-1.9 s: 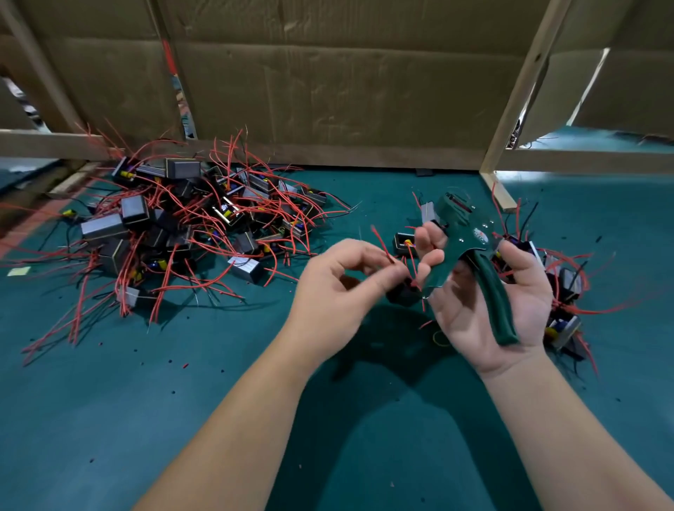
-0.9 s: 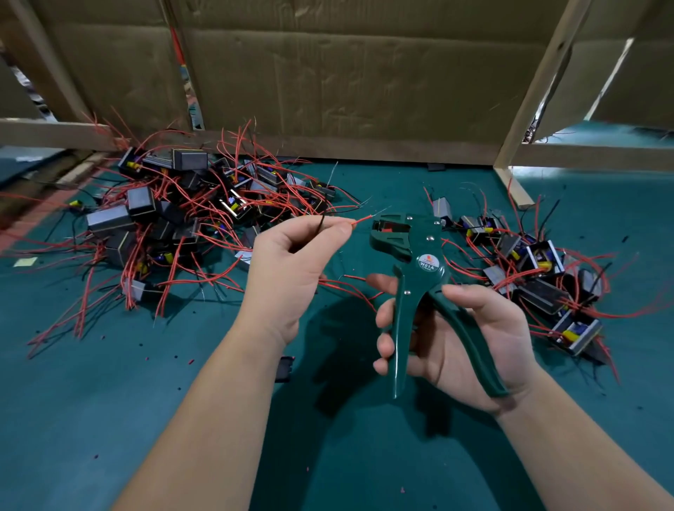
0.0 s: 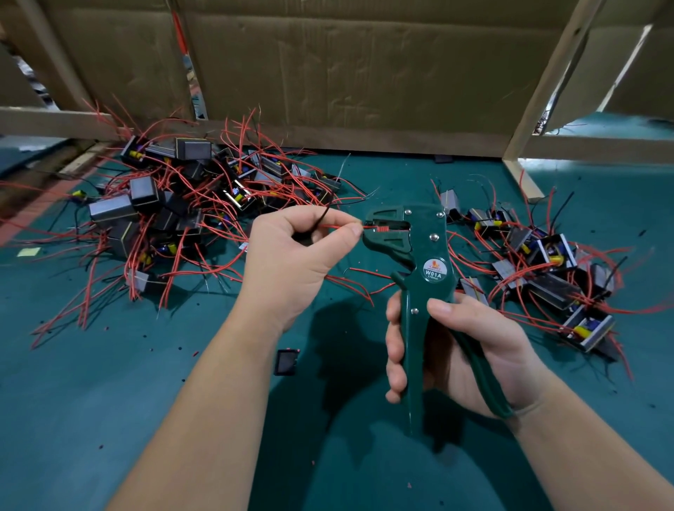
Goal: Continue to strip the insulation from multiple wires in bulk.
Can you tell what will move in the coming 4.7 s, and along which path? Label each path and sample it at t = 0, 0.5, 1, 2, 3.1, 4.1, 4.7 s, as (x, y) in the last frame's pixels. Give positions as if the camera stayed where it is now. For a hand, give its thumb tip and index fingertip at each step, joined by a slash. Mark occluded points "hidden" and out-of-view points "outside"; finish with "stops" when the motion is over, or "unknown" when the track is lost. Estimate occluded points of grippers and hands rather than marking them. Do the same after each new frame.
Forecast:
green wire stripper: (429, 281) (427, 281) (428, 281) (413, 286) (447, 267) (511, 238) (480, 248)
black module with red wires: (302, 238) (305, 237) (309, 237) (304, 234) (344, 263) hidden (555, 234)
left hand: (358, 224)/(361, 224) (355, 227)/(361, 226) (359, 227)/(363, 228) (351, 202)/(343, 211) (329, 197)/(365, 216) (296, 206)/(313, 189) (292, 252)/(241, 217)
right hand: (425, 309)/(382, 314) (429, 306)/(379, 316) (433, 281)/(383, 318) (410, 327)/(358, 318) (430, 284)/(399, 291) (453, 274)/(468, 256) (443, 279)/(445, 256)

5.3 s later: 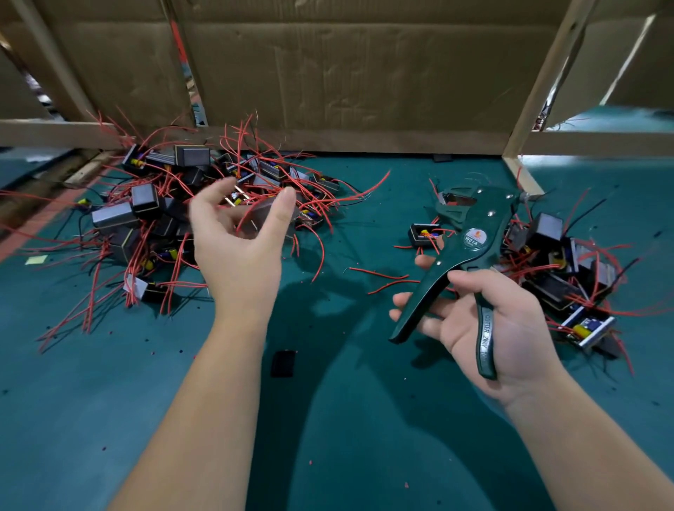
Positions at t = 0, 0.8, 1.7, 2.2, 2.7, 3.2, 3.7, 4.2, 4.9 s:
green wire stripper: (471, 249) (471, 246) (503, 238) (507, 234) (487, 239) (476, 246) (486, 241) (525, 230) (513, 235)
black module with red wires: (256, 219) (333, 274) (342, 286) (332, 286) (316, 261) (284, 225) (297, 221) (328, 236) (315, 242)
left hand: (279, 182)/(237, 177) (348, 221)/(339, 227) (347, 293)/(365, 250) (351, 261)/(362, 235) (334, 252)/(327, 211) (305, 206)/(296, 213) (328, 210)/(305, 186) (343, 235)/(316, 194) (366, 237)/(341, 218)
right hand: (445, 280)/(423, 250) (469, 278)/(415, 248) (490, 262)/(451, 219) (491, 260)/(453, 217) (475, 268)/(434, 227) (467, 271)/(425, 239) (478, 267)/(433, 231) (525, 250)/(463, 214) (508, 252)/(454, 220)

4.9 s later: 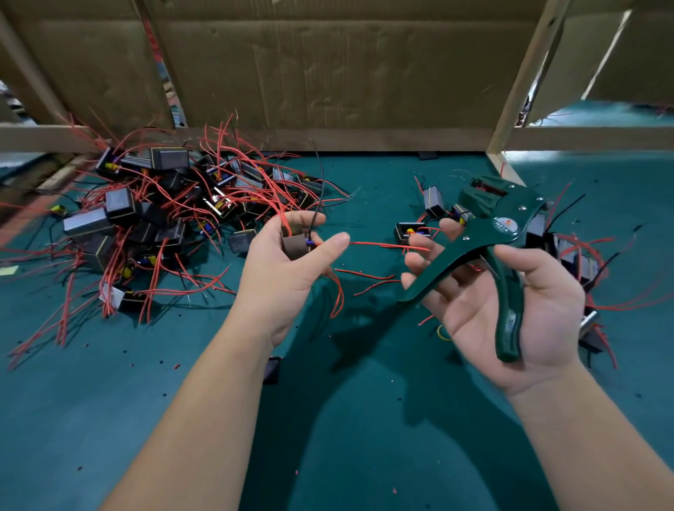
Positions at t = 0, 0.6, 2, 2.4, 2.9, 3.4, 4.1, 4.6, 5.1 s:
green wire stripper: (495, 234) (483, 236) (408, 268) (404, 270) (405, 274) (409, 277) (407, 278) (410, 281) (465, 244)
black module with red wires: (297, 245) (322, 277) (279, 241) (294, 262) (277, 239) (280, 240) (280, 240) (283, 242) (296, 257)
left hand: (349, 238)/(323, 220) (380, 290)/(374, 298) (323, 235)/(312, 243) (314, 217)/(311, 225) (327, 222)/(325, 232) (332, 225)/(332, 233) (330, 226)/(326, 232) (326, 205)/(330, 229) (344, 242)/(363, 231)
right hand: (491, 251)/(437, 219) (487, 255)/(423, 222) (427, 308)/(351, 291) (420, 305)/(349, 289) (412, 311)/(340, 294) (400, 293)/(365, 312) (403, 315)/(361, 312) (393, 284)/(371, 320) (481, 252)/(414, 244)

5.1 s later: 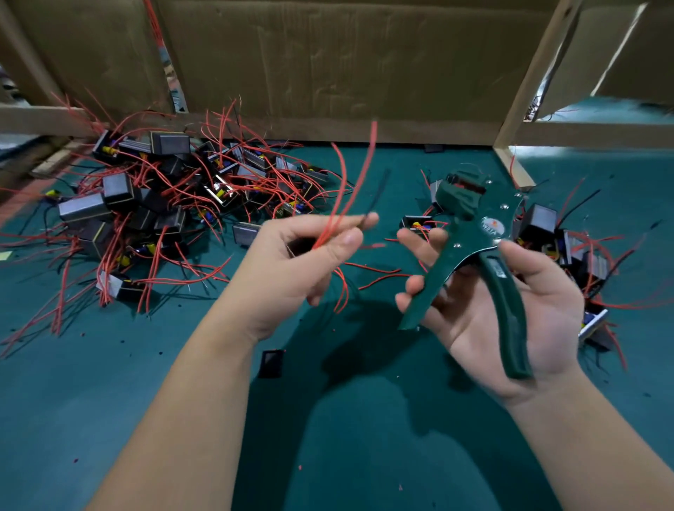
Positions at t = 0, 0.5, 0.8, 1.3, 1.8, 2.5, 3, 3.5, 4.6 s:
green wire stripper: (482, 237) (470, 236) (446, 249) (426, 264) (424, 271) (428, 273) (429, 273) (427, 272) (424, 274)
black module with red wires: (303, 248) (311, 253) (319, 255) (293, 233) (292, 233) (291, 232) (290, 232) (293, 233) (301, 236)
left hand: (354, 233)/(373, 222) (367, 250)/(370, 264) (384, 245)/(378, 255) (347, 210)/(347, 222) (344, 209)/(350, 218) (340, 207)/(343, 220) (337, 203)/(347, 218) (338, 206)/(344, 221) (343, 212)/(346, 227)
right hand: (499, 245)/(428, 236) (479, 271)/(392, 243) (450, 284)/(371, 243) (435, 301)/(357, 286) (423, 298)/(369, 304) (439, 284)/(373, 309) (434, 281)/(376, 309) (435, 274)/(377, 308) (416, 265)/(383, 312)

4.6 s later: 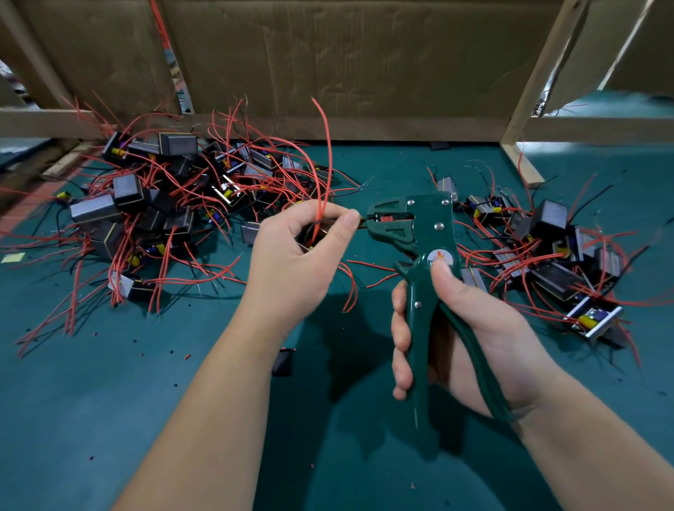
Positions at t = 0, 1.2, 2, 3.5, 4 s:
green wire stripper: (434, 272) (409, 272) (504, 237) (494, 238) (440, 258)
black module with red wires: (310, 235) (370, 261) hidden hidden (482, 251)
black module with red wires: (251, 233) (251, 233) (268, 240) (337, 248) (332, 271)
left hand: (351, 211)/(354, 226) (358, 221)/(386, 188) (280, 251)/(257, 220) (325, 213)/(348, 186) (340, 206)/(346, 208)
right hand: (427, 263)/(393, 311) (383, 315)/(368, 286) (477, 253)/(482, 262) (472, 278)/(444, 243) (469, 282)/(368, 279)

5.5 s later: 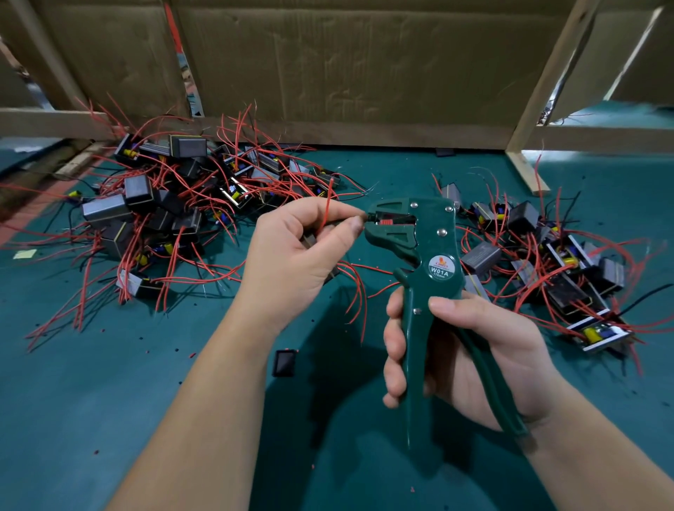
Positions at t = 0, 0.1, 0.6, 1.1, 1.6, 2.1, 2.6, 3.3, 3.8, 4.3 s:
green wire stripper: (435, 278) (439, 278) (452, 258) (432, 278) (444, 277) (470, 251) (540, 229) (508, 236) (549, 246) (453, 258)
black module with red wires: (324, 263) (331, 267) (323, 248) (324, 246) (337, 266) (386, 249) hidden hidden hidden hidden
black module with red wires: hidden hidden hidden hidden hidden hidden (316, 262) (337, 280) (337, 285) (337, 279)
left hand: (359, 218)/(366, 219) (341, 202)/(356, 205) (353, 208)/(353, 224) (358, 211)/(360, 224) (306, 187)/(350, 205) (323, 187)/(377, 207) (332, 249)/(329, 232) (356, 228)/(354, 251) (370, 234)/(380, 242) (372, 224)/(382, 237)
right hand: (429, 308)/(382, 311) (427, 289)/(395, 312) (469, 286)/(394, 278) (433, 309)/(376, 310) (409, 292)/(399, 320) (475, 274)/(392, 237) (494, 251)/(501, 242) (479, 266)/(481, 257) (498, 273)/(497, 245) (464, 298)/(388, 283)

